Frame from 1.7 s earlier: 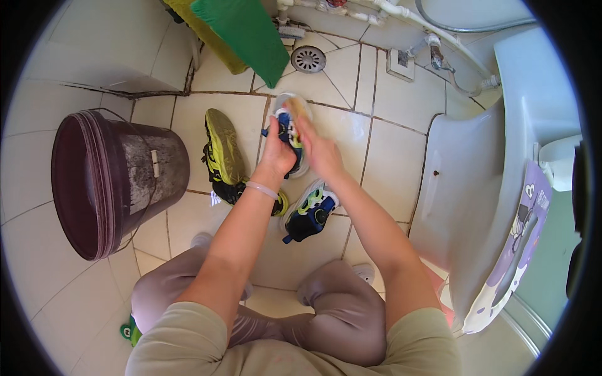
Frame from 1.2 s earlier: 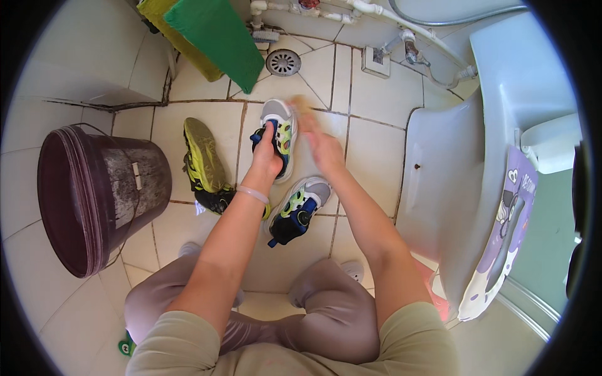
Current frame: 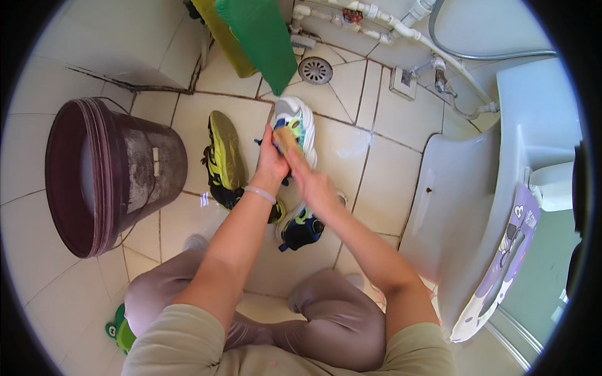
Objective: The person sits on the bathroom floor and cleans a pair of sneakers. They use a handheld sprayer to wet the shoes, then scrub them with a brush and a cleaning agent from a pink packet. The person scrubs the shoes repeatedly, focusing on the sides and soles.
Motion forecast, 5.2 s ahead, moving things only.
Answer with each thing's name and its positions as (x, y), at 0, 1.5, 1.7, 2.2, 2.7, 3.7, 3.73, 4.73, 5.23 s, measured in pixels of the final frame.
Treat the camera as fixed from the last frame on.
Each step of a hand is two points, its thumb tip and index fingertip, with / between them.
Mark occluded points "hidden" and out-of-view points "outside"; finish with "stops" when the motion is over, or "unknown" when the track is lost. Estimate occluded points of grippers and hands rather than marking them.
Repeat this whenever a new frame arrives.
white and blue sneaker: (293, 132) (283, 140) (289, 142) (295, 123) (299, 129) (320, 139) (322, 138) (283, 121) (311, 134)
wooden scrub brush with red bristles: (294, 155) (327, 150) (335, 130) (327, 131) (343, 126) (355, 129) (356, 128) (310, 123) (341, 98)
left hand: (266, 126)/(286, 121) (298, 128)/(305, 140) (299, 126)/(304, 132) (288, 107)/(299, 104) (292, 113)/(300, 111) (302, 117)/(321, 118) (300, 115)/(325, 118) (293, 111)/(302, 111) (324, 134)/(324, 126)
right hand: (296, 166)/(295, 146) (326, 169)/(331, 145) (330, 153)/(336, 128) (329, 153)/(337, 126) (338, 138)/(347, 115) (344, 141)/(362, 110) (342, 141)/(363, 107) (312, 149)/(318, 122) (347, 114)/(351, 88)

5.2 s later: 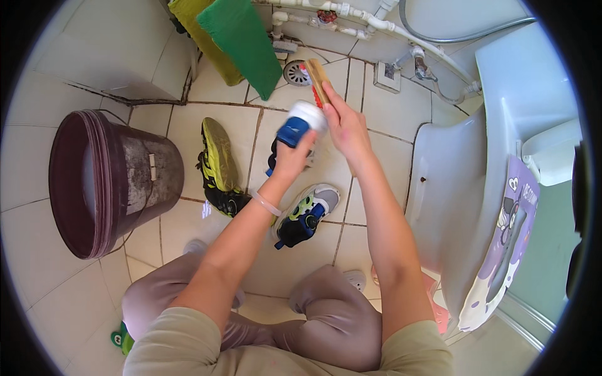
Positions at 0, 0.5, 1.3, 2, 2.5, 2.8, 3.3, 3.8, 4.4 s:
white and blue sneaker: (297, 132) (295, 148) (286, 136) (287, 143) stops
wooden scrub brush with red bristles: (323, 94) (284, 150) (303, 131) (356, 151) (363, 157) (353, 150) (306, 149) (308, 129) (309, 125)
left hand: (309, 130)/(310, 123) (260, 129)/(277, 125) (253, 130)/(268, 124) (271, 132)/(283, 132) (263, 126)/(284, 131) (266, 126)/(290, 128) (273, 130)/(287, 130) stops
right hand: (329, 109)/(331, 84) (285, 163)/(283, 142) (302, 146)/(303, 123) (348, 156)/(355, 140) (359, 167)/(363, 150) (349, 146)/(353, 130) (303, 158)/(301, 136) (304, 140)/(304, 119) (302, 138)/(303, 117)

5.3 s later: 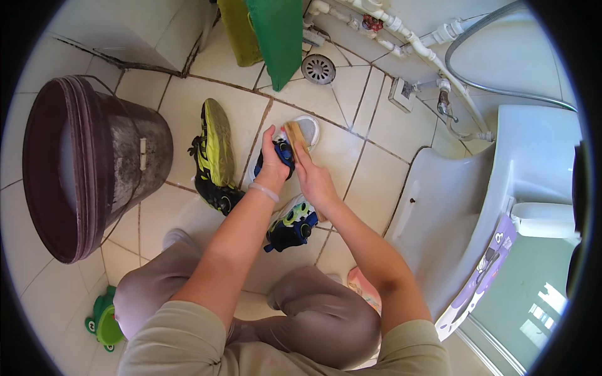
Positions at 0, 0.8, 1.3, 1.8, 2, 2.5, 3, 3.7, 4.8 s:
white and blue sneaker: (290, 145) (292, 146) (290, 138) (283, 137) (283, 134) (283, 135) (294, 138) stops
wooden scrub brush with red bristles: (302, 152) (304, 163) (305, 137) (317, 146) (338, 141) stops
pink detergent packet: (366, 290) (366, 290) (366, 290) (366, 290) (366, 290) (390, 291) (395, 224) (384, 202) (381, 223)
left hand: (275, 126)/(293, 128) (278, 129)/(291, 131) (273, 121)/(292, 122) (275, 118)/(288, 119) (273, 116)/(285, 117) (273, 117)/(286, 120) (287, 120)/(297, 122) (291, 120)/(300, 124) (286, 122)/(296, 125)
right hand: (299, 165)/(300, 142) (305, 168)/(305, 145) (303, 155)/(306, 132) (332, 211)/(354, 185) (333, 300)/(331, 302) (370, 307)/(376, 302) (427, 244)/(426, 233) (442, 216)/(438, 209) (414, 147)/(425, 140)

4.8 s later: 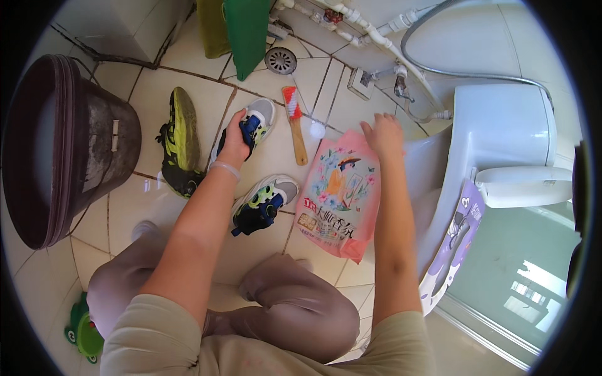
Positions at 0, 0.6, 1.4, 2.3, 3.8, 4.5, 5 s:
white and blue sneaker: (250, 129) (248, 126) (247, 125) (237, 111) (273, 116) (275, 105) (274, 106)
wooden scrub brush with red bristles: (295, 125) (295, 125) (290, 118) (234, 129) (309, 88) (314, 105) (338, 121)
pink detergent packet: (340, 196) (350, 252) (389, 285) stops
left hand: (242, 111)/(252, 114) (236, 110)/(250, 113) (233, 108)/(246, 112) (208, 106)/(226, 103) (280, 93)/(290, 99) (260, 86)/(278, 81) (261, 85)/(276, 85)
right hand: (366, 125)/(376, 118) (391, 279)/(392, 280) (288, 137)/(297, 133) (238, 153)/(244, 126) (302, 116)/(313, 87) (304, 138)/(321, 107) (327, 152)/(340, 125)

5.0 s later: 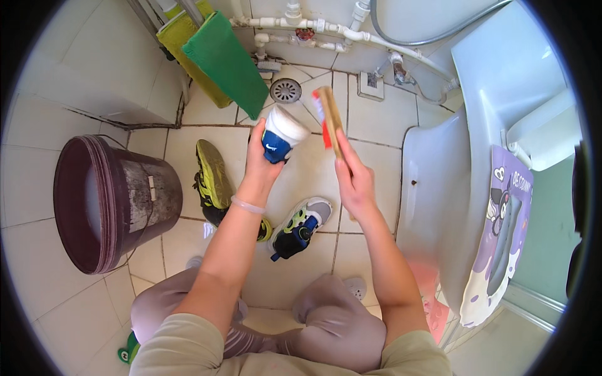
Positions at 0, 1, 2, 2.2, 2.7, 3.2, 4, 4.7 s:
white and blue sneaker: (281, 134) (288, 143) (294, 138) (282, 154) (275, 160) (281, 144) (282, 138) (272, 145)
wooden scrub brush with red bristles: (335, 132) (313, 132) (292, 146) (328, 143) (308, 193) (308, 168) (306, 175) (294, 185)
left hand: (263, 119)/(278, 115) (293, 138)/(298, 136) (277, 123)/(290, 122) (315, 158)/(307, 168) (272, 167)/(269, 152) (267, 136)/(282, 136) (274, 128)/(294, 131) (261, 128)/(284, 135)
right hand: (336, 165)/(338, 134) (323, 157)/(316, 131) (298, 178)/(296, 151) (326, 167)/(331, 141) (319, 199)/(311, 185) (305, 168)/(298, 162) (317, 188)/(313, 169) (305, 191)/(301, 178)

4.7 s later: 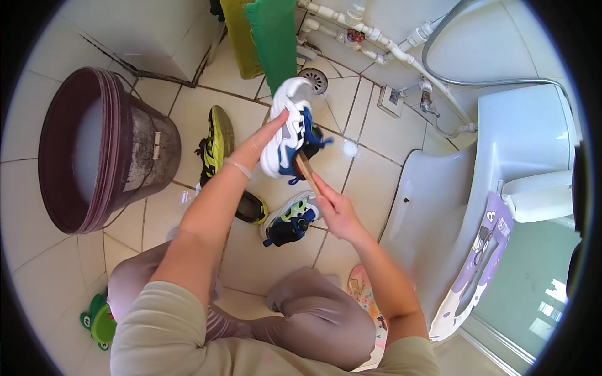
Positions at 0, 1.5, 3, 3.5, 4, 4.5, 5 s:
white and blue sneaker: (293, 130) (298, 134) (297, 154) (310, 153) (307, 169) (282, 170) (287, 158)
wooden scrub brush with red bristles: (309, 175) (317, 159) (305, 195) (329, 174) (328, 133) (359, 157) (354, 166)
left hand: (288, 110)/(307, 123) (288, 110)/(313, 122) (311, 144)/(319, 136) (315, 138)/(323, 149) (313, 165)/(316, 147) (286, 158)/(284, 159) (309, 124)/(305, 121)
right hand: (319, 184)/(316, 170) (321, 169)/(319, 150) (319, 206)/(309, 184) (327, 174)/(328, 162) (328, 167)/(330, 144) (354, 174)/(363, 156) (347, 183)/(359, 168)

